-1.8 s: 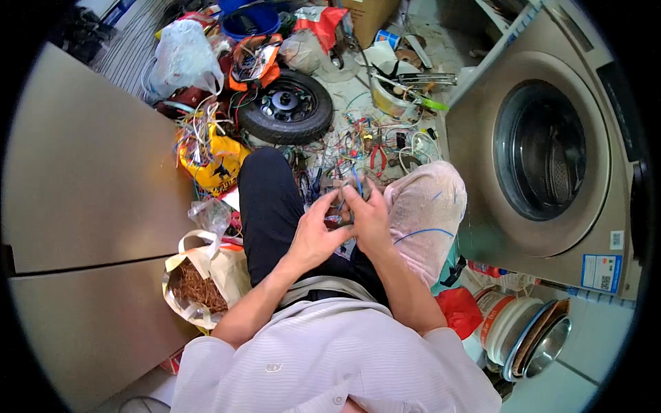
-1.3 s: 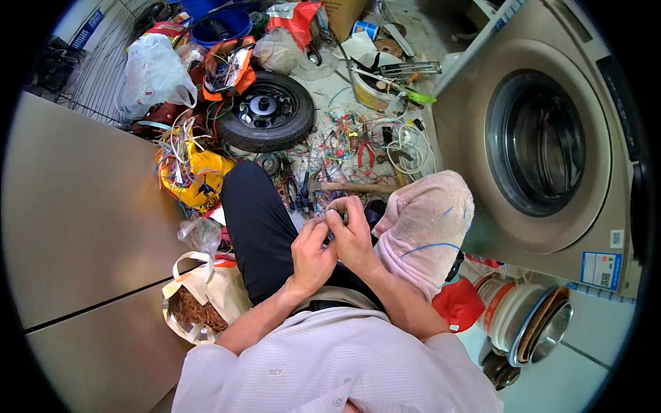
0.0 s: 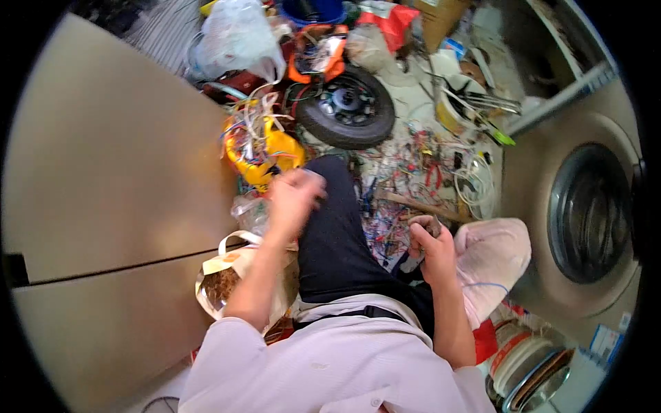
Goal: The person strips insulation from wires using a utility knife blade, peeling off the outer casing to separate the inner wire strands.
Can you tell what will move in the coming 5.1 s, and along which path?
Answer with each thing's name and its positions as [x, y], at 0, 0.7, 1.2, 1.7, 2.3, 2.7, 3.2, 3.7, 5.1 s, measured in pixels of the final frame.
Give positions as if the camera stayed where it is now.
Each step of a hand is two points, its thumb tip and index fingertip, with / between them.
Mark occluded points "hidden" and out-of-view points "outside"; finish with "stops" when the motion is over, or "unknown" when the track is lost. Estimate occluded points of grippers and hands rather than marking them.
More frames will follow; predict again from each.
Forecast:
metal utility knife: [427, 237] [532, 209] [542, 195] [543, 188] [544, 186] [543, 189] [546, 186] [537, 186] [494, 151]
pale wire scrap: hidden hidden hidden hidden hidden hidden [453, 144] [463, 139] [258, 132]
left hand: [319, 179]/[322, 181] [411, 147]/[408, 136] [421, 159]/[422, 157] [422, 156]/[424, 154] [420, 160]/[422, 156] [427, 158]/[421, 158] [444, 151]/[441, 151] [457, 151]/[455, 155] [278, 143]/[281, 143]
right hand: [412, 227]/[411, 223] [531, 189]/[526, 186] [535, 184]/[532, 183] [534, 181]/[531, 179] [534, 178]/[530, 176] [534, 179]/[530, 177] [536, 181]/[534, 178] [528, 175]/[523, 172] [484, 142]/[484, 147]

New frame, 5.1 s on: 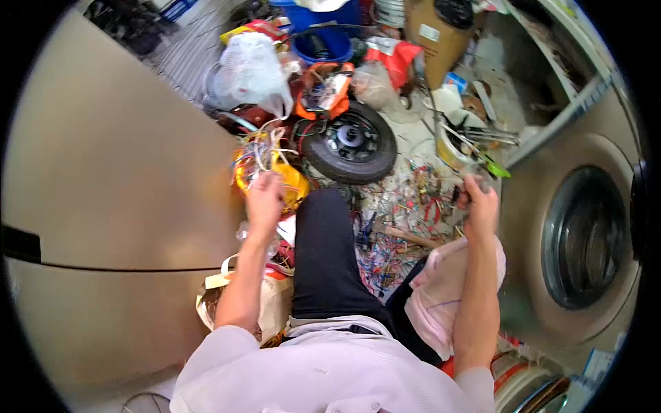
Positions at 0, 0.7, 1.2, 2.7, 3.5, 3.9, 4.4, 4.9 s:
metal utility knife: [477, 184] [541, 220] [528, 189] [533, 189] [531, 185] [496, 178] [471, 184] [504, 179]
yellow-green wire: hidden hidden hidden hidden [416, 199] [443, 188] [449, 208] [468, 191]
left hand: [279, 176]/[281, 176] [302, 139]/[292, 129] [400, 208]/[397, 197] [415, 192]/[407, 187] [418, 197]/[418, 199] [445, 184]/[449, 188] [451, 204]/[453, 212] [356, 189]/[358, 195]
right hand: [467, 176]/[468, 181] [556, 200]/[547, 189] [515, 184]/[511, 185] [522, 181]/[518, 182] [519, 178]/[515, 179] [487, 181]/[487, 183] [462, 190]/[461, 194] [490, 175]/[488, 182]

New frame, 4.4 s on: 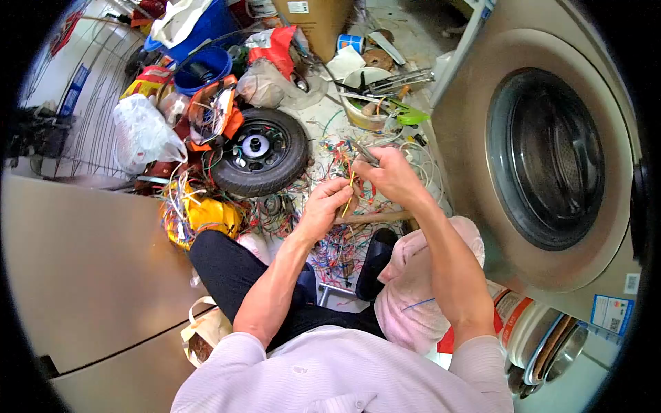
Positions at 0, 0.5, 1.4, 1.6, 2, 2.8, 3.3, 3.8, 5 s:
metal utility knife: [366, 155] [397, 135] [374, 247] [379, 262] [430, 273] [410, 270] [406, 270] [410, 270] [407, 298]
yellow-green wire: [349, 192] [357, 167] [345, 257] [349, 267] [375, 283] [408, 244] [411, 246] [403, 259] [375, 268]
left hand: [350, 186]/[357, 193] [240, 217]/[244, 222] [342, 264]/[348, 263] [346, 283]/[352, 282] [363, 296]/[364, 303] [391, 261]/[393, 272] [393, 270]/[396, 267] [382, 277]/[383, 275] [347, 268]/[346, 243]
right hand: [355, 167]/[359, 170] [376, 137]/[378, 147] [349, 252]/[349, 247] [352, 268]/[353, 264] [398, 263]/[400, 262] [409, 282]/[416, 264] [408, 282]/[410, 264] [408, 281]/[413, 265] [392, 298]/[403, 294]

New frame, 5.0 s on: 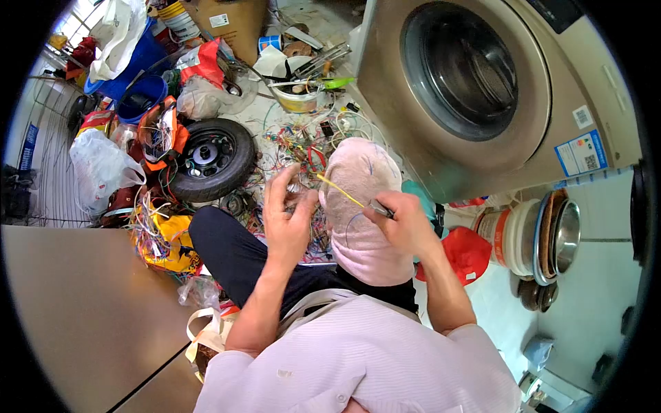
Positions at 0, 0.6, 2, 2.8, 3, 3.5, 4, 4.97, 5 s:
metal utility knife: [380, 210] [381, 171] [380, 184] [371, 195] [371, 193] [366, 206] [373, 199] [369, 184] [367, 184]
yellow-green wire: [341, 191] [362, 178] [347, 193] [358, 191] [333, 206] [361, 184] [365, 190] [338, 218] [334, 219]
left hand: [315, 192]/[306, 169] [351, 199]/[351, 199] [338, 215]/[342, 218] [343, 215]/[345, 218] [326, 229]/[330, 234] [349, 208]/[347, 205] [348, 219]/[346, 219] [328, 230]/[331, 231] [326, 230]/[329, 231]
right hand: [367, 213]/[375, 208] [379, 185]/[385, 166] [385, 197]/[385, 180] [376, 205]/[375, 188] [376, 203]/[376, 188] [375, 218]/[372, 198] [377, 211]/[376, 193] [349, 200]/[351, 206] [347, 202]/[348, 207]

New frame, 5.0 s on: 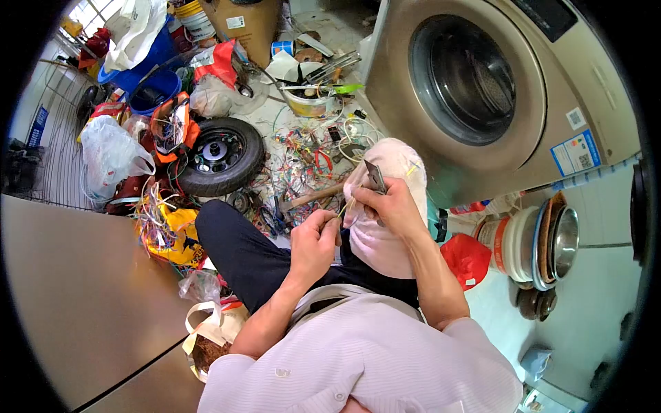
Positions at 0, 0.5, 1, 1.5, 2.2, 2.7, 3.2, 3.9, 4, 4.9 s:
metal utility knife: [376, 178] [371, 187] [359, 207] [348, 212] [376, 178] [297, 226] [334, 221] [305, 222] [295, 232] [328, 109]
yellow-green wire: [344, 210] [335, 194] [338, 210] [317, 212] [304, 210] hidden hidden hidden hidden hidden
left hand: [335, 220]/[338, 222] [324, 204]/[331, 208] [333, 221]/[334, 217] [280, 188]/[292, 190] [257, 180]/[269, 184] [265, 202]/[275, 202] [188, 218]/[196, 217] [196, 331]/[182, 328] [237, 287]/[220, 265] [146, 218]/[141, 217]
right hand: [357, 193]/[358, 199] [352, 192]/[355, 199] [347, 213]/[353, 209] [338, 220]/[342, 220] [352, 174]/[356, 161] [290, 231]/[290, 223] [313, 229]/[315, 233] [285, 229]/[285, 226] [273, 243]/[272, 238] [309, 114]/[303, 109]

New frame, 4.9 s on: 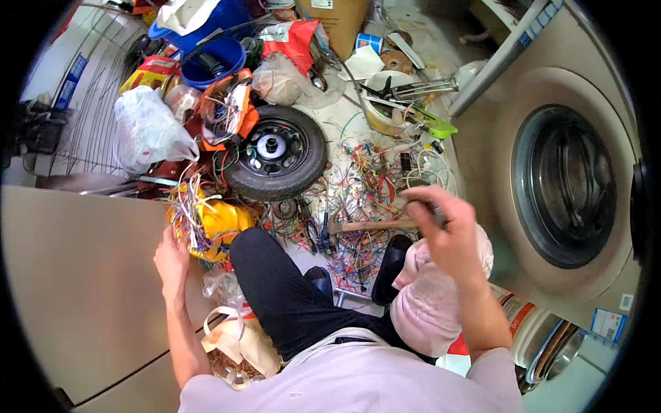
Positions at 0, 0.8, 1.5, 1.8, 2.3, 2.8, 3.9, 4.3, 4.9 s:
metal utility knife: [438, 215] [474, 177] [462, 179] [439, 183] [389, 208] [393, 209] [411, 202] [413, 203] [411, 197]
white wire: hidden hidden [352, 160] [325, 166] [355, 200] [351, 199] [390, 181] [399, 174] [400, 176]
left hand: [181, 231]/[174, 226] [333, 120]/[333, 113] [355, 160]/[354, 157] [333, 170]/[333, 167] [342, 185]/[350, 182] [349, 190]/[351, 184] [375, 236]/[375, 228] [374, 246]/[377, 235] [372, 241]/[377, 238]
right hand: [413, 209]/[407, 199] [453, 180]/[449, 176] [441, 179]/[437, 175] [427, 181]/[423, 179] [376, 216]/[375, 213] [377, 230]/[383, 232] [386, 216]/[386, 212] [387, 211]/[393, 212] [388, 203]/[393, 209]

